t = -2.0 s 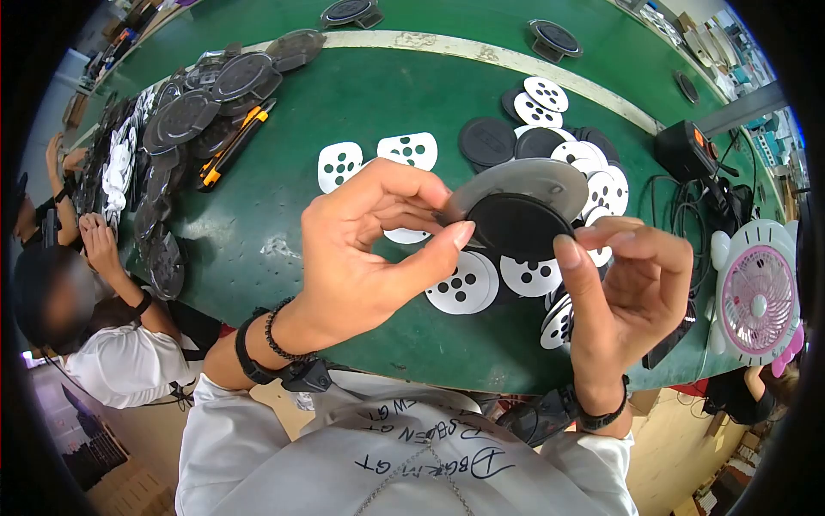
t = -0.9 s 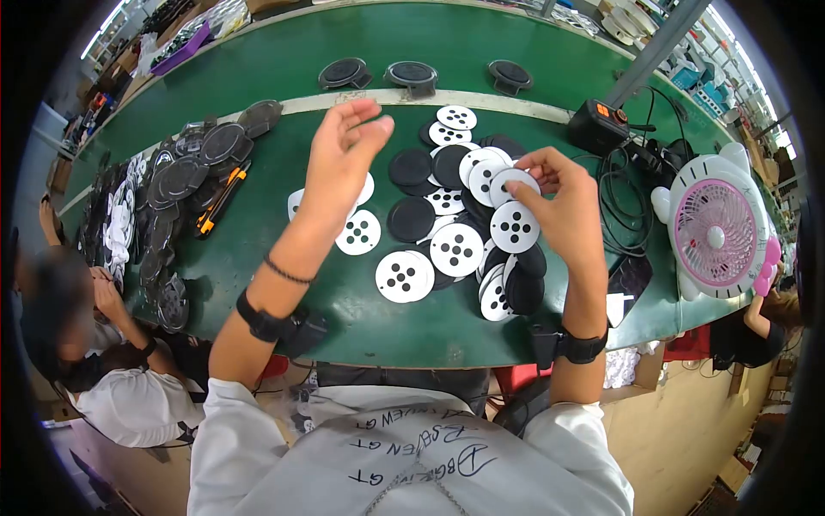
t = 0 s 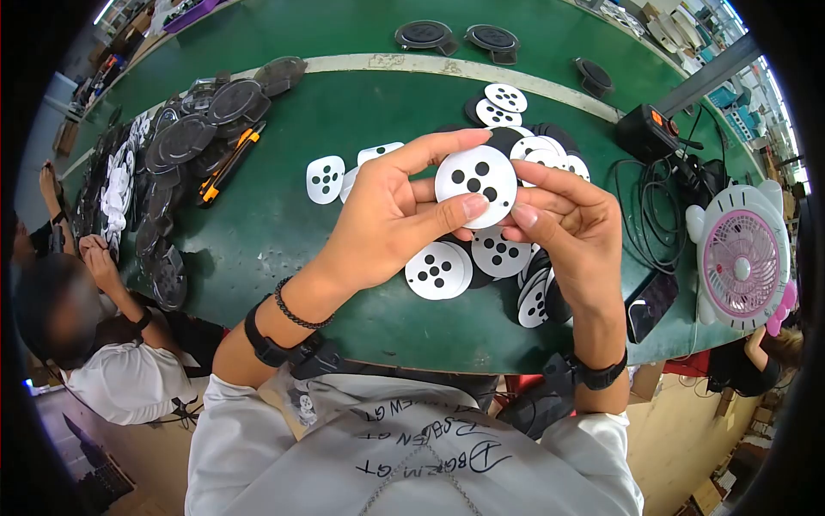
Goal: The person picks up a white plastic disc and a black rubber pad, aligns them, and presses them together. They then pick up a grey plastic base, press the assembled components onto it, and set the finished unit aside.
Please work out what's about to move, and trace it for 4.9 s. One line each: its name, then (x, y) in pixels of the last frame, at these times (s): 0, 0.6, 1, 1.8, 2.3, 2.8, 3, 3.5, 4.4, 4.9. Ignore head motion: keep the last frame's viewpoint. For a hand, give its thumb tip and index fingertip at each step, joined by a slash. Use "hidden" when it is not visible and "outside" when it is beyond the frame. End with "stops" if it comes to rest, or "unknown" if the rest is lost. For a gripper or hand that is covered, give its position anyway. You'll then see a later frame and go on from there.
black round rubber pad: (476, 186) (476, 192) (457, 217) (463, 223) (519, 216) (475, 228) (437, 220) (438, 207) (467, 187) (484, 191)
white perforated backing disc: (476, 186) (475, 193) (490, 202) (362, 177) stops
grey translucent plastic base: (236, 102) (236, 102) (236, 102) (236, 102) (253, 64) (428, 156) (452, 182) (458, 197) (469, 176) (481, 189)
left hand: (480, 199)/(482, 137) (484, 212)/(485, 146) (492, 239)/(492, 186) (290, 118)/(274, 111) (277, 94)/(242, 36) (417, 210)/(403, 100) (409, 214)/(401, 139) (426, 229)/(420, 195) (426, 219)/(414, 198) (435, 220)/(427, 203)
right hand: (518, 210)/(511, 162) (514, 215)/(512, 172) (508, 212)/(541, 187) (518, 224)/(517, 193) (530, 209)/(553, 172) (519, 233)/(530, 213) (507, 235)/(518, 219) (495, 246)/(509, 240) (509, 217)/(534, 190) (505, 196)/(543, 170)

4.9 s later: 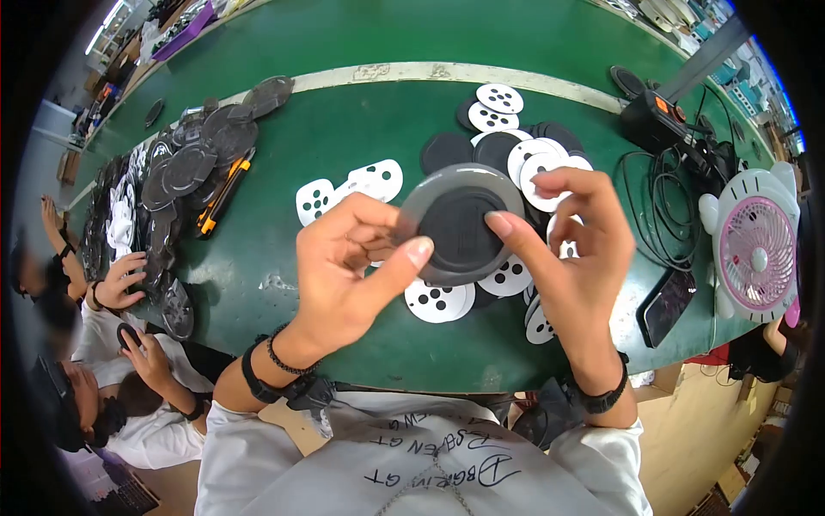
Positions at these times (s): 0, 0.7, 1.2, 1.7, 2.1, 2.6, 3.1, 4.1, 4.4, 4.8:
black round rubber pad: (462, 230) (411, 21) stops
grey translucent plastic base: (462, 223) (411, 24) stops
black round rubber pad: (505, 273) (497, 265) (444, 230) (431, 250) (432, 257) (455, 245) (491, 206) (458, 251) (462, 269) (452, 297)
white perforated backing disc: (505, 273) (496, 260) (449, 224) (440, 242) (444, 248) (465, 220) (339, 215) stops
left hand: (423, 250)/(414, 231) (471, 225)/(453, 154) (447, 238)/(468, 176) (448, 250)/(459, 205) (456, 266)/(462, 216) (443, 238)/(448, 219) (219, 208)/(218, 194) (229, 309)/(237, 291) (229, 305)/(214, 272) (253, 292)/(210, 271)
right hand: (499, 216)/(540, 183) (516, 270)/(513, 240) (498, 240)/(493, 204) (482, 260)/(471, 224) (473, 267)/(489, 223) (480, 260)/(511, 214) (556, 224)/(550, 186) (506, 259)/(541, 170) (509, 256)/(513, 206) (493, 273)/(498, 224)

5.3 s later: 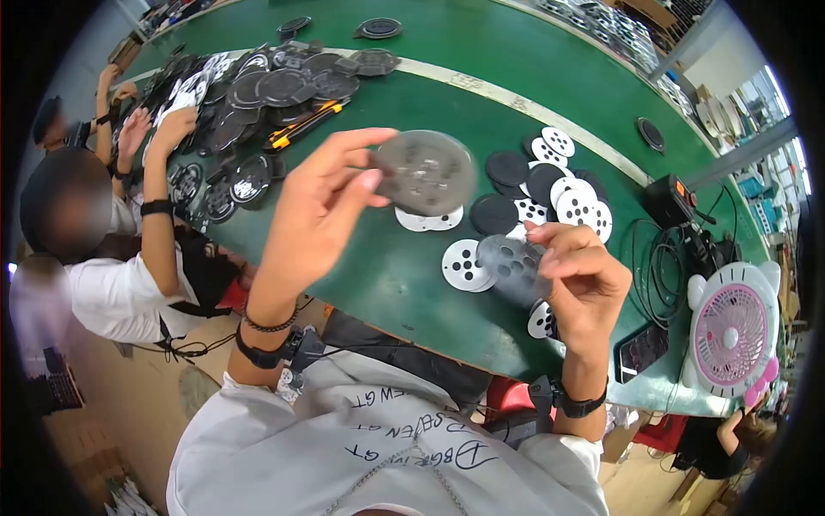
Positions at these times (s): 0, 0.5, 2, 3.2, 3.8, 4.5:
black round rubber pad: (513, 270) (563, 212) (547, 197) (541, 61) stops
grey translucent plastic base: (424, 172) (545, 149) (547, 188) (541, 63) stops
black round rubber pad: (579, 210) (579, 210) (579, 210) (579, 214) (525, 205) (520, 204)
white perforated backing disc: (579, 210) (579, 210) (579, 210) (581, 214) (528, 202) (523, 200)
left hand: (376, 171)/(387, 131) (483, 175)/(478, 148) (494, 224)/(491, 193) (540, 160)/(530, 122) (519, 200)/(523, 160) (523, 209)/(529, 171)
right hand: (530, 274)/(545, 271) (558, 248)/(572, 243) (565, 229)/(609, 224) (579, 223)/(597, 200) (546, 224)/(554, 210) (549, 225)/(547, 197)

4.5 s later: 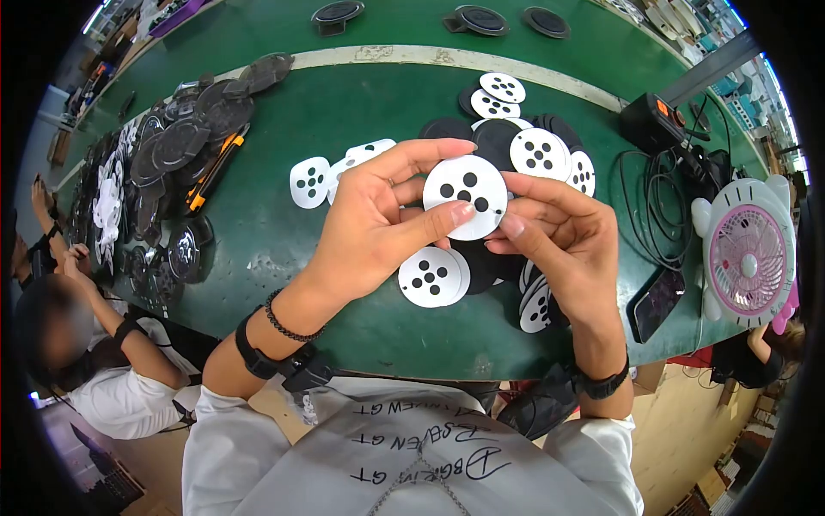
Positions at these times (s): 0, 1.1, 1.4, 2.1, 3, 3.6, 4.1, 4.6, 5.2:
black round rubber pad: (465, 197) (454, 214) (494, 223) (501, 216) (504, 232) (500, 234) (508, 231) (503, 219) (508, 206)
white perforated backing disc: (465, 197) (362, 147) (306, 216) (306, 216) hidden hidden hidden hidden hidden
grey translucent plastic base: (188, 248) (188, 248) (188, 248) (259, 266) (498, 181) (504, 203) (502, 201) (498, 203) (504, 199)
left hand: (469, 209)/(467, 149) (355, 129)/(368, 135) (220, 214)/(192, 188) (249, 305)/(205, 274) (439, 219)/(442, 165) (438, 226)/(429, 196) (444, 234)/(442, 211) (441, 240)/(433, 204) (446, 225)/(433, 187)
right hand: (512, 218)/(500, 176) (508, 244)/(498, 215) (530, 236)/(531, 200) (514, 237)/(540, 162) (545, 246)/(551, 233) (524, 250)/(533, 243) (534, 242)/(537, 233) (540, 228)/(571, 190) (515, 226)/(550, 178)

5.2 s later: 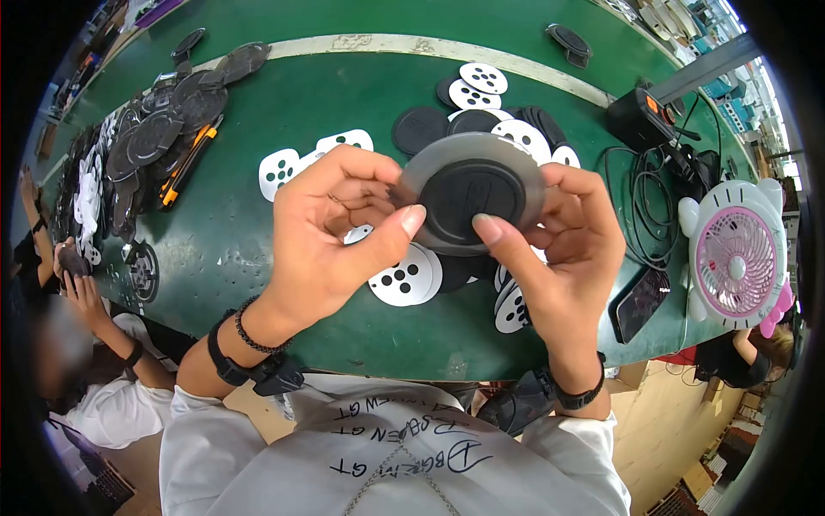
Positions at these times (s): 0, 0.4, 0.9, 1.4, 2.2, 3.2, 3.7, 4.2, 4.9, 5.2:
black round rubber pad: (473, 201) outside outside stops
grey translucent plastic base: (470, 193) outside outside stops
black round rubber pad: (483, 77) (483, 77) (494, 66) (458, 191) (446, 199) (497, 183) (549, 184) (509, 194) (461, 233) (471, 230)
white perforated backing disc: (483, 77) (483, 77) (494, 66) (458, 191) (447, 199) (320, 193) (320, 193) hidden hidden hidden
grey translucent plastic base: hidden hidden hidden (194, 105) (194, 105) (194, 105) (216, 86) (350, 128) (461, 183) (469, 192)
left hand: (412, 221)/(399, 180) (382, 2)/(381, 12) (502, 72)/(489, 38) (460, 205)/(465, 133) (452, 218)/(450, 146) (233, 149)/(215, 130) (148, 132)/(140, 103) (285, 105)/(291, 72) (357, 203)/(375, 155) (369, 201)/(388, 157)
right hand: (487, 223)/(527, 171) (596, 148)/(588, 130) (576, 156)/(583, 139) (512, 214)/(500, 172) (491, 227)/(490, 181) (537, 228)/(532, 191) (543, 216)/(585, 154) (518, 229)/(554, 176) (489, 253)/(496, 244) (489, 257)/(498, 253)

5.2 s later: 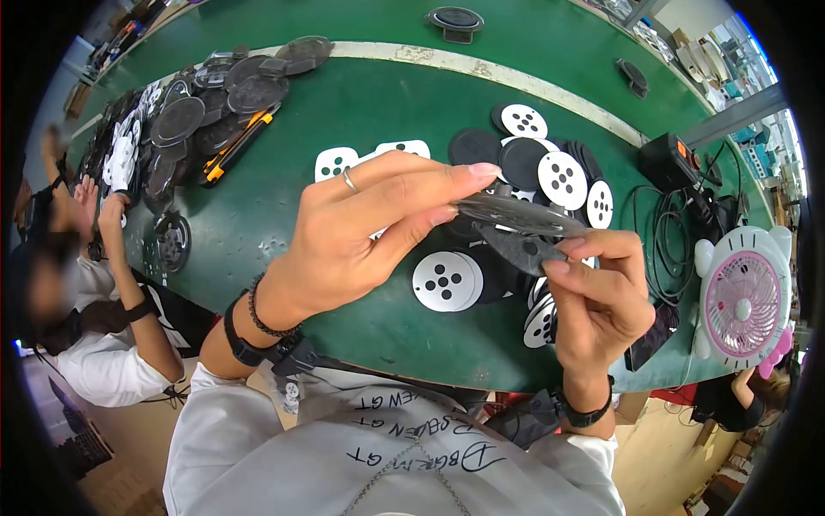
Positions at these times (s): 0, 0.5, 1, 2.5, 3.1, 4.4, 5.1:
black round rubber pad: (522, 248) (525, 249) (519, 237) (503, 2) (638, 85) stops
grey translucent plastic base: (518, 214) (525, 226) (515, 214) (501, 9) (637, 89) stops
black pad with white backing: (562, 179) (562, 179) (562, 179) (562, 179) (602, 204) (468, 216) (470, 217)
left hand: (445, 209)/(477, 175) (451, 225)/(473, 197) (456, 241)/(461, 204) outside/(472, 1) (458, 159)/(463, 116) (471, 236)/(490, 168) (477, 245)/(481, 166)
right hand: (538, 273)/(551, 270) (540, 269)/(548, 262) (543, 254)/(562, 220) (615, 209)/(635, 175) (609, 219)/(613, 192) (508, 242)/(499, 202) (499, 241)/(523, 198)

